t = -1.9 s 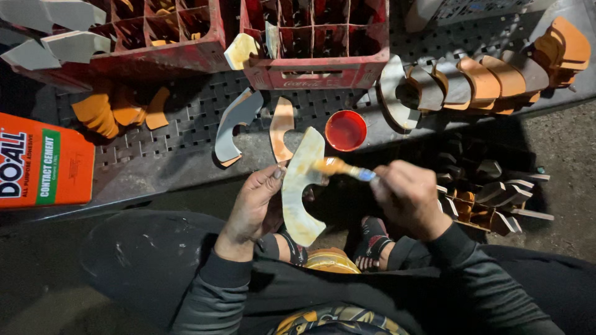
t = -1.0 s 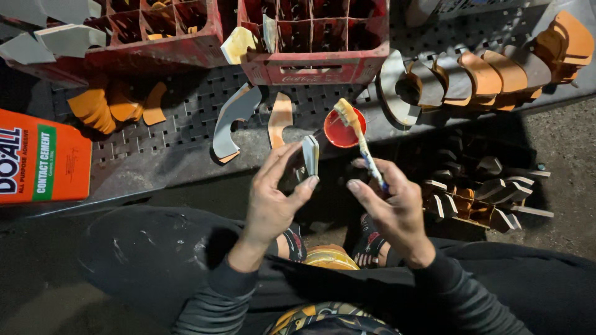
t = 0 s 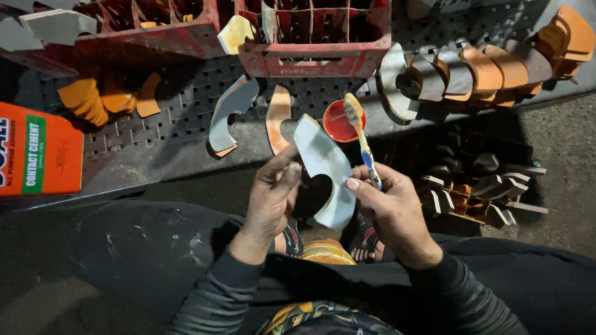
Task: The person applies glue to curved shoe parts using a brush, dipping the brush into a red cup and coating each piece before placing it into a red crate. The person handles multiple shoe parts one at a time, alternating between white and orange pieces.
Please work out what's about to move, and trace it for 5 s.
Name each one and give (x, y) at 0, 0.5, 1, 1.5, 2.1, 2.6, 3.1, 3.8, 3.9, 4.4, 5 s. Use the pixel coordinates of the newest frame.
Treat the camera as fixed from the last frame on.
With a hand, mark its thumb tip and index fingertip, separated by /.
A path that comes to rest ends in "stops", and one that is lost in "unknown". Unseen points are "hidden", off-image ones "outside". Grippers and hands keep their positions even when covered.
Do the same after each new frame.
blue and white glue toothbrush: (364, 146) (350, 157) (364, 150) (383, 121) (378, 124) (378, 138) (394, 130) (396, 126) (396, 130) (322, 181) (333, 165)
white curved shoe part: (331, 165) (324, 181) (306, 173) (218, 130) (242, 141) (244, 140) (248, 144) (249, 157) (251, 159) (261, 166) (269, 162)
left hand: (297, 170)/(301, 145) (301, 192)/(324, 166) (290, 182)/(305, 156) (246, 143)/(210, 125) (247, 154)/(228, 124) (243, 152)/(227, 123) (243, 169)/(221, 131) (269, 190)/(230, 147) (272, 191)/(231, 148) (289, 190)/(250, 152) (291, 190)/(249, 156)
right hand: (353, 183)/(352, 182) (346, 197)/(346, 192) (367, 181)/(365, 174) (401, 128)/(404, 127) (405, 133)/(413, 124) (394, 155)/(395, 150) (404, 157)/(408, 154) (411, 152)/(399, 155) (414, 151)/(399, 155) (340, 205)/(339, 192) (339, 187)/(340, 182)

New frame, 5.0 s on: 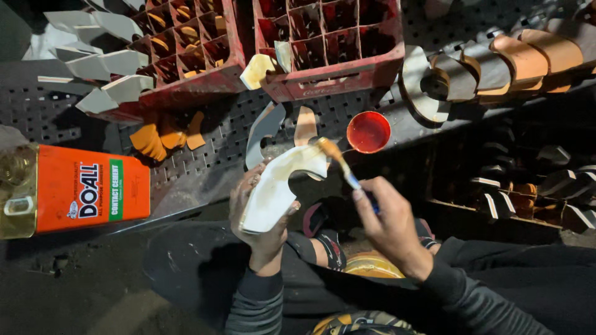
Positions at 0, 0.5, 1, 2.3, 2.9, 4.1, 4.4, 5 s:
blue and white glue toothbrush: (347, 173) (399, 151) (398, 157) (354, 164) (352, 168) (389, 153) (387, 151) (373, 169)
white curved shoe part: (279, 177) (320, 140) (321, 143) (322, 149) (321, 149) (305, 133) (305, 135) (340, 154)
left hand: (301, 201)/(261, 173) (343, 164)/(307, 133) (340, 164)/(306, 136) (340, 171)/(311, 138) (334, 173)/(310, 140) (321, 159)/(289, 126) (317, 160)/(290, 128) (314, 158)/(329, 138)
right hand: (355, 194)/(357, 189) (407, 179)/(407, 174) (404, 177)/(408, 171) (364, 191)/(369, 184) (363, 195)/(366, 188) (396, 181)/(398, 176) (397, 174)/(399, 170) (395, 189)/(392, 176)

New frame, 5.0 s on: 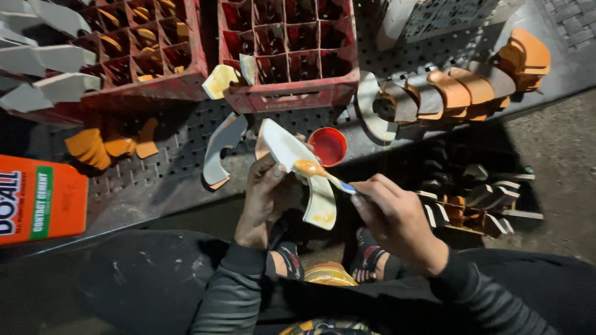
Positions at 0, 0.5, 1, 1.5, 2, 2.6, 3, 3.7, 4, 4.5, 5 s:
blue and white glue toothbrush: (337, 182) (346, 177) (351, 165) (357, 169) (363, 158) (346, 151) (365, 145) (364, 145) (376, 136) (389, 123) (382, 130)
white curved shoe part: (305, 167) (321, 189) (327, 190) (328, 191) (329, 193) (295, 168) (294, 166) (297, 168) stops
left hand: (281, 171)/(295, 152) (291, 175)/(308, 149) (298, 182)/(319, 170) (303, 181)/(322, 162) (307, 180)/(324, 157) (277, 162)/(289, 148) (279, 162)/(292, 149) stops
right hand: (357, 200)/(354, 189) (364, 188)/(361, 178) (370, 175)/(366, 165) (373, 176)/(370, 165) (383, 168)/(381, 161) (370, 161)/(364, 152) (375, 172)/(387, 145) (384, 164)/(393, 151) (399, 146)/(396, 138) (399, 149)/(398, 140) (393, 157)/(401, 150)

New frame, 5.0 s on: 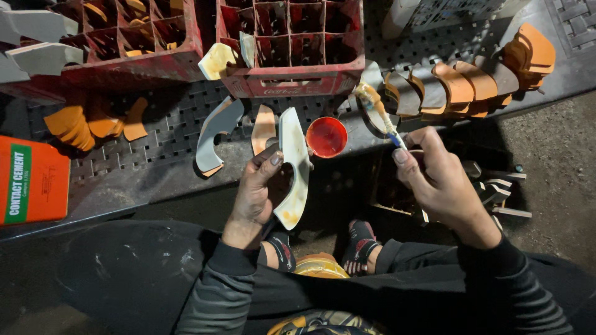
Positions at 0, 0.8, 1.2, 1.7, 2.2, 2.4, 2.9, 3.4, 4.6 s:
blue and white glue toothbrush: (388, 126) (387, 127) (385, 137) (384, 136) (397, 111) (423, 67) (383, 158) (360, 179) (367, 171)
white curved shoe part: (298, 165) (297, 167) (298, 169) (297, 170) (298, 167) (298, 168) (297, 169) (311, 183) (316, 192)
left hand: (279, 157)/(292, 145) (271, 157)/(297, 148) (271, 157)/(295, 146) (269, 157)/(298, 149) (268, 154)/(299, 145) (268, 156)/(302, 144) (268, 156)/(300, 146) (289, 163)/(315, 154) (294, 174)/(328, 166)
right hand: (398, 154)/(406, 148) (409, 148)/(406, 144) (397, 160)/(390, 149) (397, 153)/(391, 147) (427, 119)/(421, 132) (460, 88)/(443, 86) (411, 160)/(409, 160) (373, 193)/(380, 178) (378, 178)/(383, 173)

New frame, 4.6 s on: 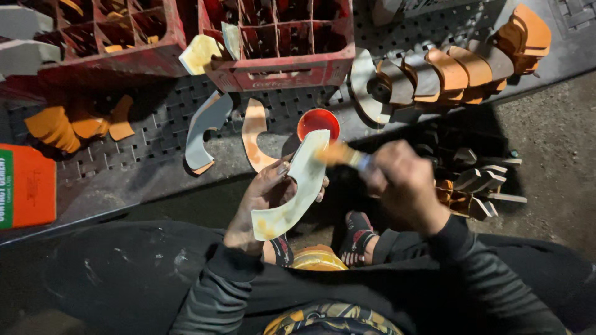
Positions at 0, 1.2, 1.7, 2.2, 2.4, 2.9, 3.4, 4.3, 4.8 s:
blue and white glue toothbrush: (359, 160) (449, 109) (440, 109) (421, 108) (417, 107) (412, 108) (409, 109) stops
white curved shoe part: (306, 183) (268, 165) outside outside outside outside outside outside (201, 0)
left hand: (282, 166)/(317, 156) (261, 174)/(264, 117) outside outside outside (209, 15)/outside outside (156, 4)/outside (165, 97)/(156, 86)
right hand: (370, 166)/(375, 161) (448, 124)/(463, 127) (440, 127)/(457, 125) (421, 120)/(436, 109) (417, 118)/(432, 106) (412, 118)/(425, 109) (410, 121)/(422, 111) stops

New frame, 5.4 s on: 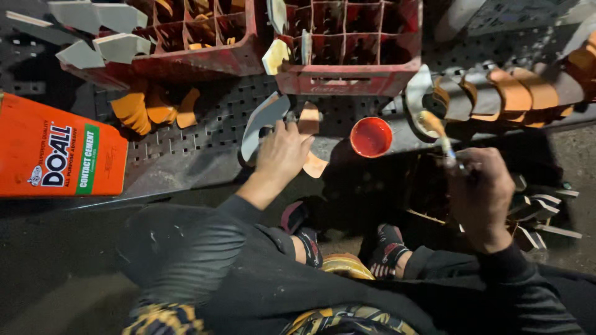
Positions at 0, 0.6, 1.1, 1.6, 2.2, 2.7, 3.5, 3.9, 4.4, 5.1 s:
blue and white glue toothbrush: (446, 145) (411, 146) (401, 146) (396, 147) (408, 148) (414, 149) (412, 150) (408, 149) (400, 149) (398, 147)
orange curved shoe part: (306, 138) (312, 124) (299, 147) (305, 127) (294, 129) (301, 134) (304, 149) (304, 148) (323, 151) (325, 152)
left hand: (311, 142)/(292, 134) (306, 132)/(297, 126) (296, 121)/(315, 121) (294, 120)/(289, 115) (294, 118)/(272, 120) (301, 128)/(293, 102) (295, 158)/(289, 130) (295, 157)/(287, 129) (306, 167)/(299, 139) (309, 167)/(303, 140)
right hand: (449, 160)/(463, 160) (426, 160)/(427, 154) (409, 153)/(417, 153) (413, 149)/(423, 134) (430, 145)/(426, 163) (439, 153)/(414, 172) (400, 192)/(411, 153) (413, 177)/(402, 162) (415, 169)/(414, 147) (412, 166)/(399, 162)

